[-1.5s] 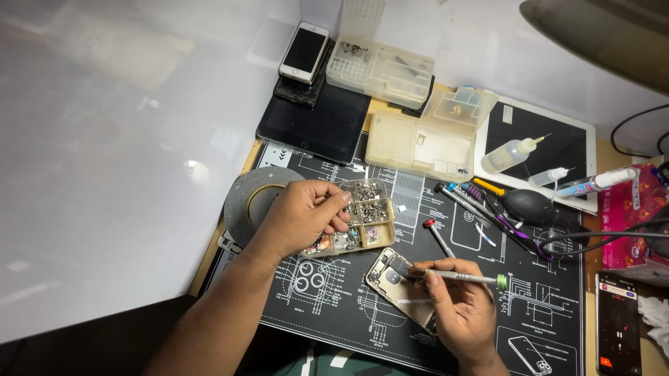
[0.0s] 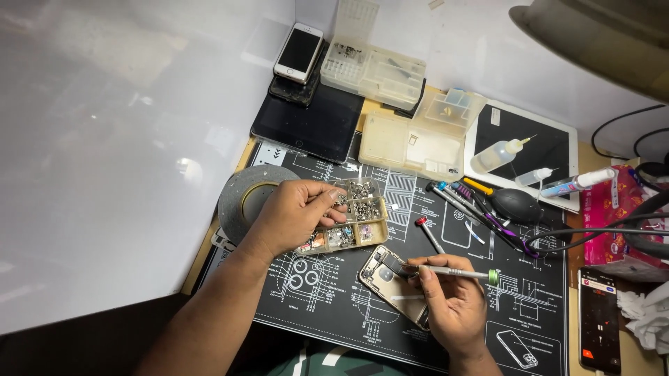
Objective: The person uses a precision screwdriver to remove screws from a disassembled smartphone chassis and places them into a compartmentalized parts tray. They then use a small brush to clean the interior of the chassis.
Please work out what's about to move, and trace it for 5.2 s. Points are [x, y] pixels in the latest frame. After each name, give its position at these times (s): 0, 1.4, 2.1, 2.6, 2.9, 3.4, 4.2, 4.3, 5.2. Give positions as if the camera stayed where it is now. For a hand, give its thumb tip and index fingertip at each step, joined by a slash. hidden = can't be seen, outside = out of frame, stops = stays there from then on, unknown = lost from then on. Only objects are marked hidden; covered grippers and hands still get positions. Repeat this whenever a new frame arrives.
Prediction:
green-capped precision screwdriver: [452, 272] [478, 256] [481, 266] [469, 270] [468, 270] [467, 269] [464, 273] [464, 274] [459, 280]
left hand: [337, 194]/[346, 195] [349, 208]/[351, 205] [351, 208]/[348, 207] [351, 207]/[348, 206] [358, 221]/[347, 215] [354, 214]/[354, 210] [349, 214]/[353, 208] [347, 209]/[355, 203] [340, 210]/[356, 207]
right hand: [425, 273]/[428, 264] [452, 251]/[457, 246] [450, 258]/[455, 254] [440, 263]/[446, 258] [441, 266]/[446, 259] [441, 265]/[444, 260] [431, 268]/[437, 261] [431, 268]/[436, 264] [425, 274]/[432, 268]

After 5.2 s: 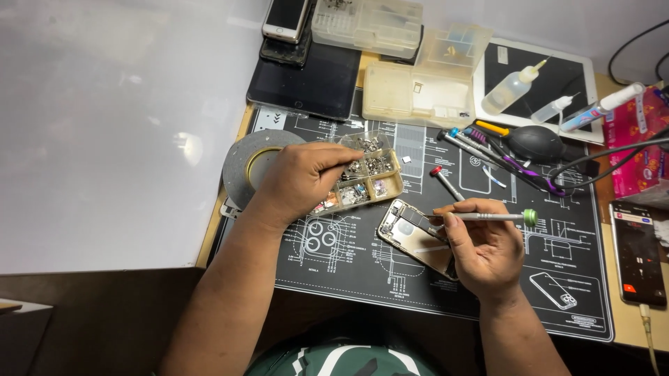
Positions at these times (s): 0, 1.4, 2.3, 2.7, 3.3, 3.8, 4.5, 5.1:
green-capped precision screwdriver: [482, 216] [486, 219] [501, 206] [536, 199] [477, 192] hidden hidden hidden
compartment tray of screws and small parts: [348, 178] [348, 178] [348, 178] [348, 178] [348, 178] [346, 176] [337, 173] [327, 164]
left hand: [346, 160]/[362, 154] [335, 163]/[364, 155] [335, 155]/[350, 146] [337, 153]/[348, 146] [332, 152]/[345, 146] [349, 170]/[350, 151] [355, 211]/[345, 129] [345, 199]/[330, 123]
right hand: [444, 216]/[451, 209] [450, 217]/[457, 208] [468, 206]/[473, 199] [505, 204]/[506, 205] [485, 201]/[487, 192] [421, 164]/[421, 155] [406, 162]/[410, 160] [407, 170]/[413, 167]

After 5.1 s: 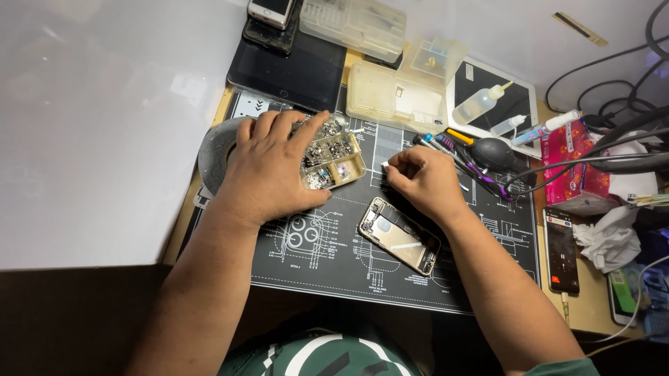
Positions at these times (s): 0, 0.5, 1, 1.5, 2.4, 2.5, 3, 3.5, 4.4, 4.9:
small square metal plate: [385, 164] [377, 202] [378, 204] hidden hidden hidden hidden hidden hidden hidden
left hand: [334, 194]/[323, 116] [335, 193]/[322, 120] [332, 193]/[325, 123] [365, 196]/[378, 164] [361, 218]/[379, 207] [365, 217]/[380, 206] [367, 217]/[380, 201] stops
right hand: [387, 170]/[392, 167] [382, 207]/[387, 201] [382, 209]/[382, 200] [401, 210]/[399, 199] [423, 213]/[416, 211] [423, 213]/[415, 211] [408, 216]/[400, 209] [400, 217]/[389, 208] [401, 211]/[389, 203] [403, 212]/[390, 203]

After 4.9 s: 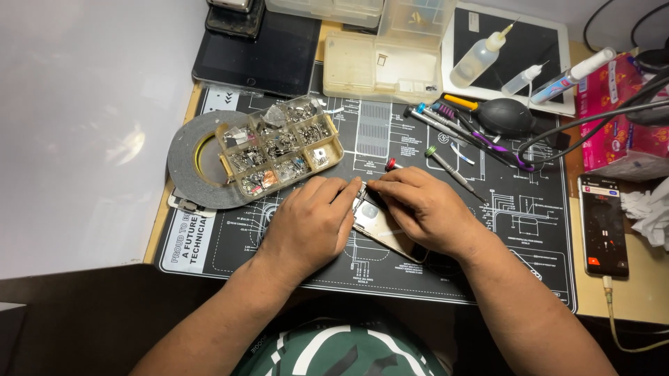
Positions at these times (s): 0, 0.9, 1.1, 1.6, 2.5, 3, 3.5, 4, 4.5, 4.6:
red-capped precision screwdriver: [395, 166] [395, 166] [395, 166] [395, 166] [422, 177] [417, 175] [413, 161] [397, 165] stops
right hand: [385, 196]/[370, 187] [381, 199]/[368, 191] [384, 198]/[370, 190] [384, 196]/[370, 189] [447, 185]/[445, 171] [426, 185]/[425, 176] [394, 174]/[462, 117] [385, 181]/[433, 129] [383, 182]/[426, 130] [383, 182]/[427, 130]

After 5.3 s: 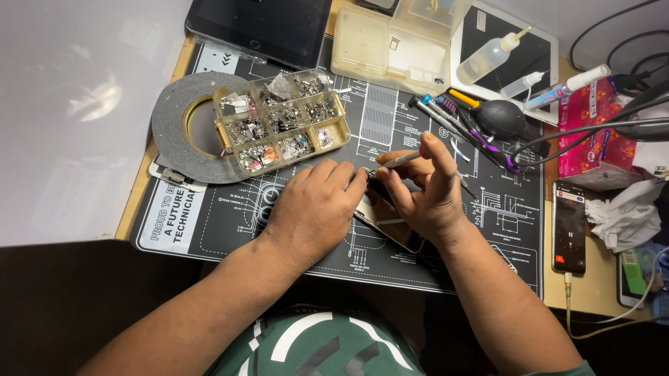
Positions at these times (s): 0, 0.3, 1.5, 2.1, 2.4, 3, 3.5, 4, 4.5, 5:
red-capped precision screwdriver: [402, 160] [401, 159] [400, 161] [398, 158] [398, 157] [398, 158] [400, 157] [421, 156] [480, 138] [459, 147]
left hand: [342, 185]/[359, 177] [342, 184]/[358, 178] [344, 185]/[360, 177] [343, 185]/[362, 176] [342, 186]/[363, 176] [342, 189]/[364, 177] [346, 188]/[364, 175] [340, 178]/[358, 165] [361, 190]/[366, 175] [362, 193]/[367, 179]
right hand: [387, 171]/[429, 131] [388, 171]/[436, 130] [392, 162]/[408, 133] [397, 159]/[411, 129] [397, 159]/[413, 128] [397, 157]/[412, 126] [401, 163]/[422, 124] [412, 166]/[477, 121] [464, 136]/[470, 126] [430, 159]/[426, 155]

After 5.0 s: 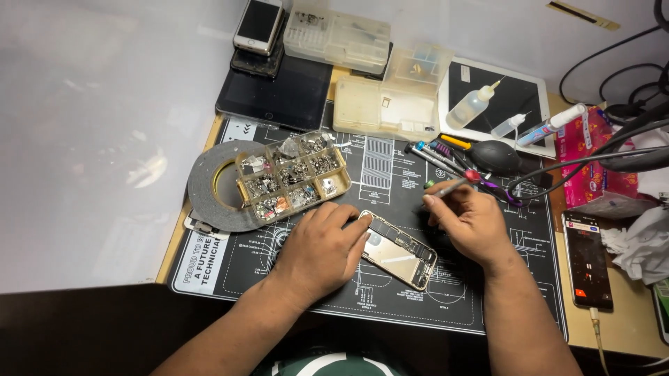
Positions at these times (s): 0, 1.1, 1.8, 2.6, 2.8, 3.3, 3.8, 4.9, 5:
red-capped precision screwdriver: [452, 187] [481, 183] [476, 183] [468, 184] stops
left hand: [364, 234]/[369, 220] [371, 186]/[373, 180] [282, 134]/[284, 125] [298, 158]/[314, 164] [298, 157]/[317, 163] [322, 141]/[313, 156] [325, 146]/[310, 159] [315, 141]/[292, 159] [316, 141]/[288, 155]
right hand: [425, 199]/[422, 196] [461, 182]/[459, 172] [453, 184]/[452, 178] [446, 186]/[447, 180] stops

